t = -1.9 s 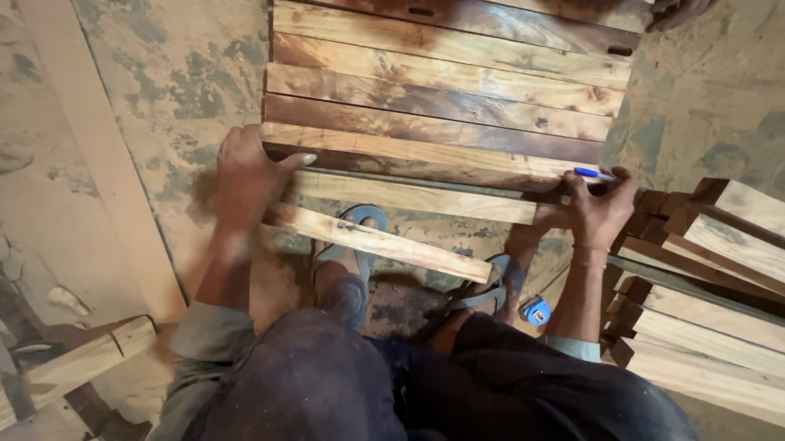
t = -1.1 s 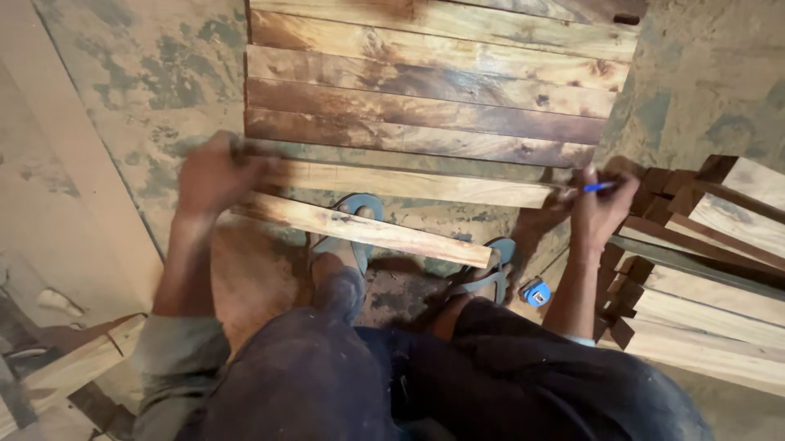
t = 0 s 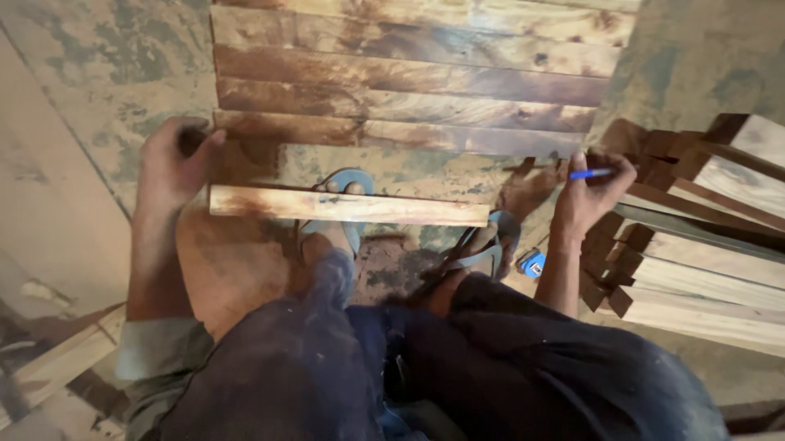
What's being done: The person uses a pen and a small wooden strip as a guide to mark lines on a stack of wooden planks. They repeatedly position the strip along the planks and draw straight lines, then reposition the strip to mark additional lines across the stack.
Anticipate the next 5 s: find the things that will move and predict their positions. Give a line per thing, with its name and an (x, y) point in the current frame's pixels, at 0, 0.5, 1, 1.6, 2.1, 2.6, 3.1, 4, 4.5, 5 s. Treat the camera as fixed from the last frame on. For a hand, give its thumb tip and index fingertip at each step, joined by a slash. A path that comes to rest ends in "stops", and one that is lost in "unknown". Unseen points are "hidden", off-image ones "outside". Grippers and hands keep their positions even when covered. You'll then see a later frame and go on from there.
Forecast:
small pale wooden guide strip: (350, 206) (334, 204) (347, 192) (365, 211) (381, 215) (387, 185) (457, 146) (499, 143) (497, 144) (485, 136)
blue-capped pen: (594, 174) (482, 214) (518, 197) (486, 231) (476, 221) (501, 204) (549, 162) (553, 164) (557, 168) (563, 176)
left hand: (224, 133)/(208, 126) (236, 211)/(226, 175) (231, 171)/(220, 156) (249, 204)/(227, 184) (311, 221)/(311, 185) (333, 187)/(344, 163) (387, 159)/(389, 128) (392, 148)/(400, 130) (405, 158)/(403, 144) (397, 161)/(400, 149)
right hand: (578, 156)/(604, 157) (466, 227)/(476, 197) (495, 206)/(517, 178) (463, 242)/(488, 205) (460, 228)/(471, 204) (496, 200)/(498, 183) (539, 165)/(543, 141) (547, 168)/(547, 136) (545, 164)/(550, 141) (546, 174)/(549, 150)

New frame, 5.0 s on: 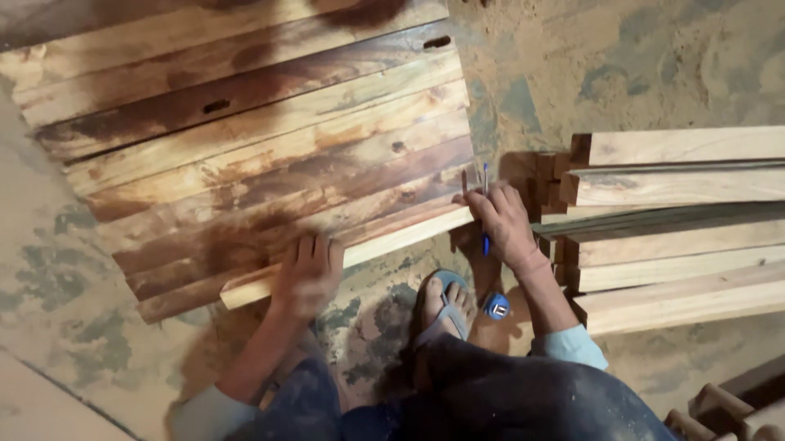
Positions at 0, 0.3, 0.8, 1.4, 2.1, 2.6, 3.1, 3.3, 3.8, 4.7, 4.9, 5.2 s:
small pale wooden guide strip: (353, 251) (355, 260) (354, 265) (346, 258) (350, 265) (343, 265) (256, 288) stops
blue-capped pen: (486, 211) (487, 221) (485, 223) (491, 219) (523, 215) (472, 230) (358, 251) (361, 253) (369, 256) (367, 250) (360, 249) (343, 248)
left hand: (330, 259)/(328, 247) (334, 277)/(333, 262) (336, 280)/(334, 261) (399, 244)/(397, 229) (406, 252)/(403, 238) (410, 247)/(406, 240) (241, 295)/(235, 281) (234, 297)/(227, 288) (244, 305)/(237, 293) stops
right hand: (472, 213)/(463, 193) (463, 239)/(464, 206) (463, 236)/(463, 204) (460, 235)/(473, 193) (502, 209)/(494, 205) (456, 239)/(453, 210) (356, 255)/(341, 240) (360, 254)/(340, 241) (366, 261)/(348, 246) (365, 261)/(345, 240) (347, 268)/(338, 235) (312, 258)/(312, 259)

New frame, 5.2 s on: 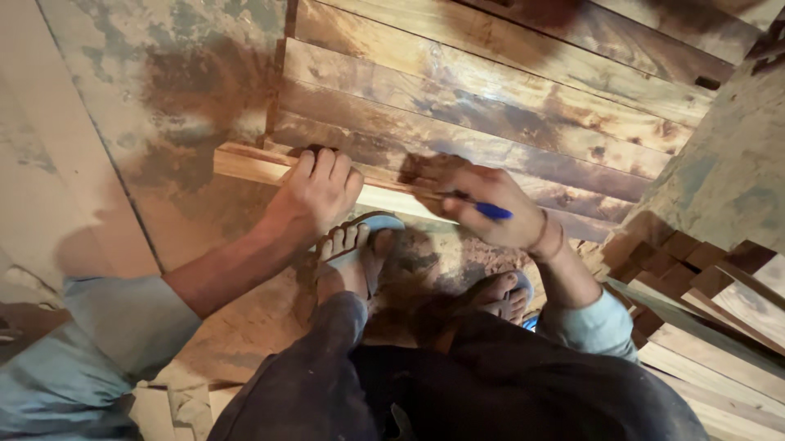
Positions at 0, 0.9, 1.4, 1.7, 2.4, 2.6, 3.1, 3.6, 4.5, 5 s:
small pale wooden guide strip: (372, 194) (398, 194) outside outside outside outside (588, 156) (600, 161) stops
blue-capped pen: (478, 206) (515, 205) (782, 33) outside outside outside (621, 169) outside (746, 49) (689, 130)
left hand: (345, 192)/(338, 181) (355, 173)/(365, 157) outside outside outside outside (466, 128)/(485, 110) outside outside (418, 25)/outside
right hand: (445, 197)/(434, 196) (513, 207)/(508, 187) outside unknown

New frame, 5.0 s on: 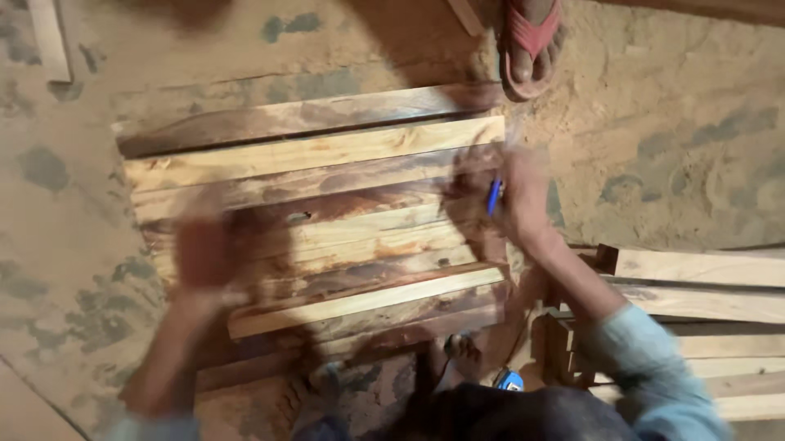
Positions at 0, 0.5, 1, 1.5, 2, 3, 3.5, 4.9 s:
small pale wooden guide strip: (368, 300) (385, 258) (387, 98) (386, 94) (387, 104) (400, 106) (376, 105) (279, 119)
blue-capped pen: (498, 184) (473, 223) (498, 108) (496, 119) (496, 118) (501, 114) hidden (406, 117)
left hand: (255, 217)/(221, 179) (316, 269)/(312, 241) (332, 138)/(319, 106) (309, 125)/(317, 102) (312, 118)/(320, 94) (327, 110)/(332, 81) (330, 113)/(332, 85) (283, 115)/(290, 83)
right hand: (485, 176)/(493, 145) (466, 242)/(453, 207) (479, 100)/(471, 70) (484, 97)/(475, 72) (476, 97)/(471, 64) (474, 84)/(467, 69) unknown

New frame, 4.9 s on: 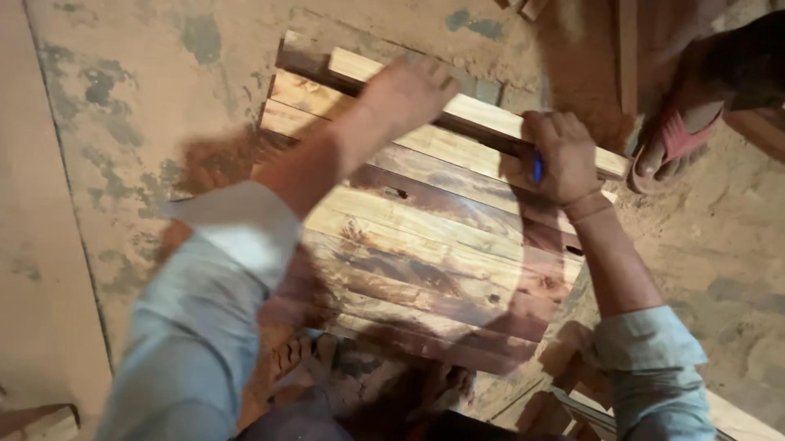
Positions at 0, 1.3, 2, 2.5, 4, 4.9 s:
small pale wooden guide strip: (472, 113) (427, 99) (424, 100) (420, 98) (498, 158) (487, 159)
blue-capped pen: (537, 159) (498, 131) (455, 46) (578, 152) (625, 217) (625, 218)
left hand: (426, 103)/(447, 79) (361, 87)/(381, 67) (373, 86)/(381, 68) (363, 92)/(385, 71) (415, 142)/(431, 125) (495, 167)/(509, 150)
right hand: (517, 152)/(525, 118) (477, 135)/(484, 108) (420, 51)/(416, 58) (544, 152)/(555, 133) (608, 200)/(619, 175) (607, 206)/(613, 181)

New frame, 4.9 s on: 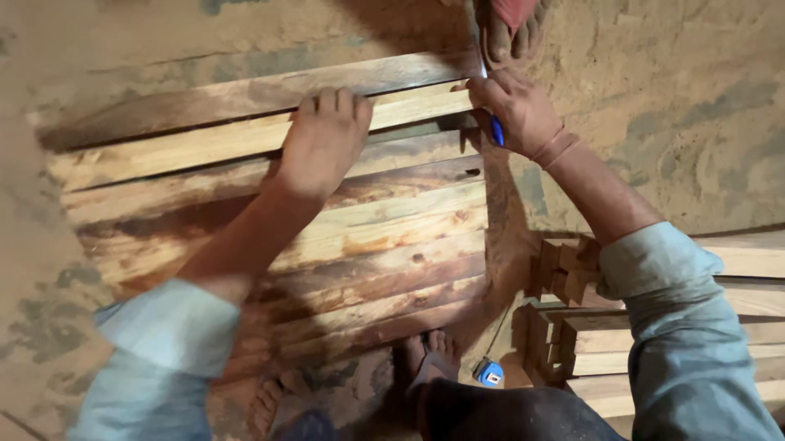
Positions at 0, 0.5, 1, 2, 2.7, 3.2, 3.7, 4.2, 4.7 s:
small pale wooden guide strip: (331, 121) (323, 138) (316, 137) (308, 123) (321, 121) (327, 124) (302, 127) (329, 170) (325, 158)
blue-capped pen: (492, 110) (534, 74) (554, 65) (338, 116) (303, 104) (269, 95) (457, 112) (499, 149) (504, 137)
tan and gray wooden plank: (272, 175) (272, 175) (272, 175) (272, 175) (272, 175) (272, 175) (272, 175) (287, 162) (276, 143)
left hand: (348, 123)/(349, 100) (340, 131)/(343, 116) (342, 133)/(343, 122) (245, 141)/(240, 127) (239, 149)/(231, 122) (231, 150)/(221, 127) (223, 184)/(212, 131) (181, 211)/(134, 184) (107, 167)/(64, 155)
right hand: (471, 106)/(461, 79) (497, 87)/(489, 79) (514, 63)/(509, 52) (331, 158)/(309, 107) (271, 117)/(264, 101) (249, 113)/(252, 114) (456, 132)/(442, 93) (467, 156)/(493, 113) (465, 137)/(487, 107)

